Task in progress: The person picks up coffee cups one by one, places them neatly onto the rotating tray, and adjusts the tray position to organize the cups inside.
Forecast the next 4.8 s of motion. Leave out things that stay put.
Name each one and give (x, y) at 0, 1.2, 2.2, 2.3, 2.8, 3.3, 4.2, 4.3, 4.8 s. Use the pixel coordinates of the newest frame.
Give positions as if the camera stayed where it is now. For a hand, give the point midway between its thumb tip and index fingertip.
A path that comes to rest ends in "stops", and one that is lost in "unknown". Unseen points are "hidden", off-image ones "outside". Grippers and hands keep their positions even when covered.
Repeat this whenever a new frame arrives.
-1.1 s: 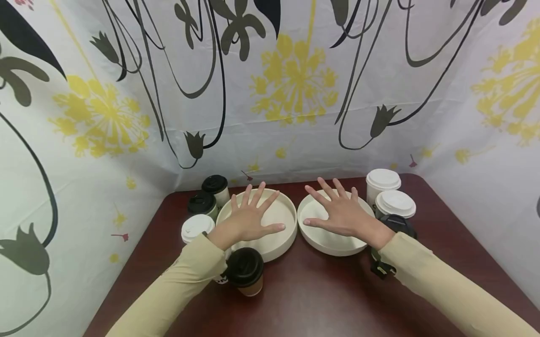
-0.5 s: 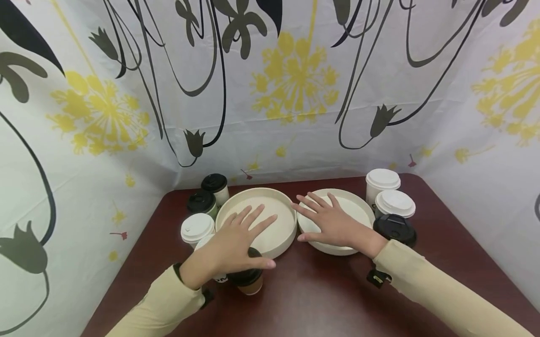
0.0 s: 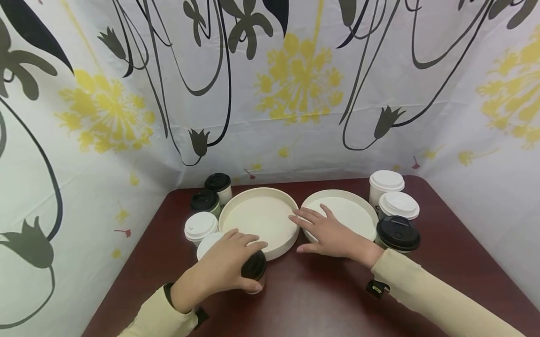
brown coffee cup with black lid: (253, 271) (253, 272) (253, 271) (254, 271) (253, 271) (253, 271) (262, 267) (263, 266) (265, 253)
left hand: (269, 266) (261, 267) (260, 267) (260, 268) (259, 268) (261, 267) (268, 264) (269, 262) (272, 250)
right hand: (298, 233) (297, 250) unknown

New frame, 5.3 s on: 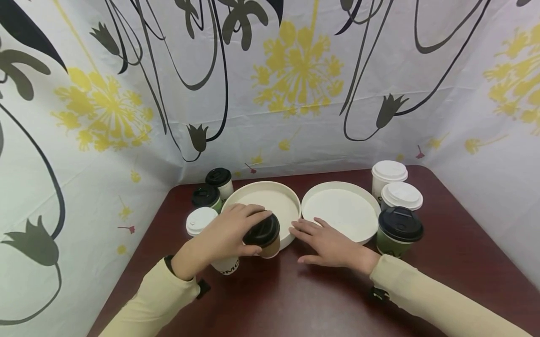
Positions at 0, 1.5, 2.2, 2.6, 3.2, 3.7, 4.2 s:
brown coffee cup with black lid: (265, 235) (266, 221) (268, 224) (269, 225) (270, 226) (269, 224) (264, 217)
left hand: (271, 231) (273, 216) (276, 220) (277, 221) (277, 222) (277, 219) (298, 236)

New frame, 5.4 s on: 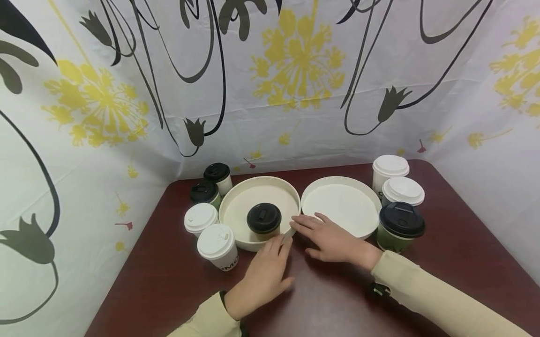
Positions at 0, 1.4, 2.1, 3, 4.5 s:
brown coffee cup with black lid: (264, 222) (256, 224) (250, 223) stops

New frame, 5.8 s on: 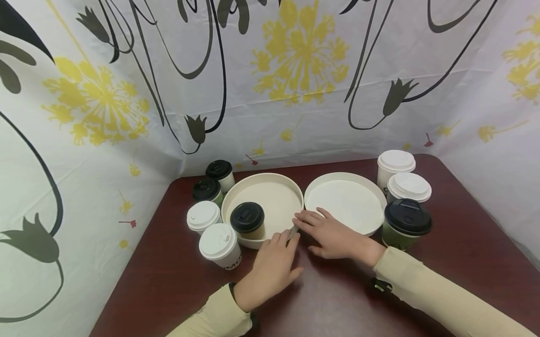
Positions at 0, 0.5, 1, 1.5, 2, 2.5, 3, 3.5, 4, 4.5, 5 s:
brown coffee cup with black lid: (248, 220) (248, 220) (247, 219) (245, 219) (244, 218) (243, 217) (241, 215) (239, 214) stops
left hand: (305, 252) (305, 252) (302, 251) (294, 253) (289, 252) (300, 250) (303, 248) (298, 251) (295, 249) (271, 228) (238, 227)

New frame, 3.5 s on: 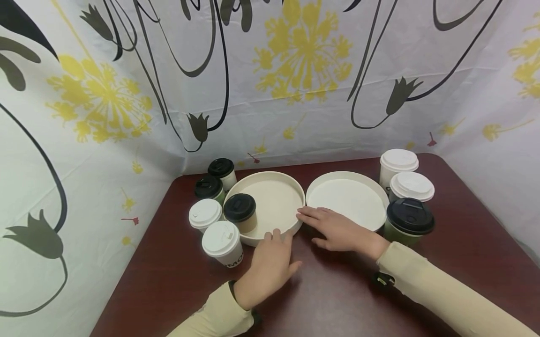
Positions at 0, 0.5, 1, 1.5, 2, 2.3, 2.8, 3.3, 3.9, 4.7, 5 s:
white lettered coffee cup with white lid: (223, 244) (223, 244) (223, 244) (228, 245) (229, 244) (229, 245) (228, 245) (229, 245) (231, 244) (235, 236) (237, 234)
left hand: (299, 249) (297, 248) (273, 226) (240, 225) (238, 233) (239, 234) (238, 235) (239, 236) (240, 236) (244, 225) (246, 223)

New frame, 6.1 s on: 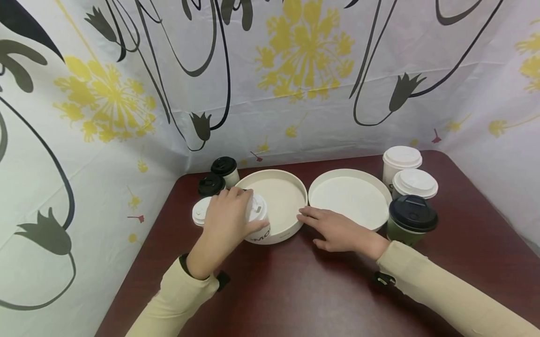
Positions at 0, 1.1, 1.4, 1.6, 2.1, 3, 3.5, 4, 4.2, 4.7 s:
white lettered coffee cup with white lid: (255, 217) (265, 211) (265, 211) (265, 212) (267, 213) stops
left hand: (264, 209) (276, 205) (276, 205) (276, 206) (278, 208) (280, 209) (281, 210) (281, 210) (281, 209) (290, 212)

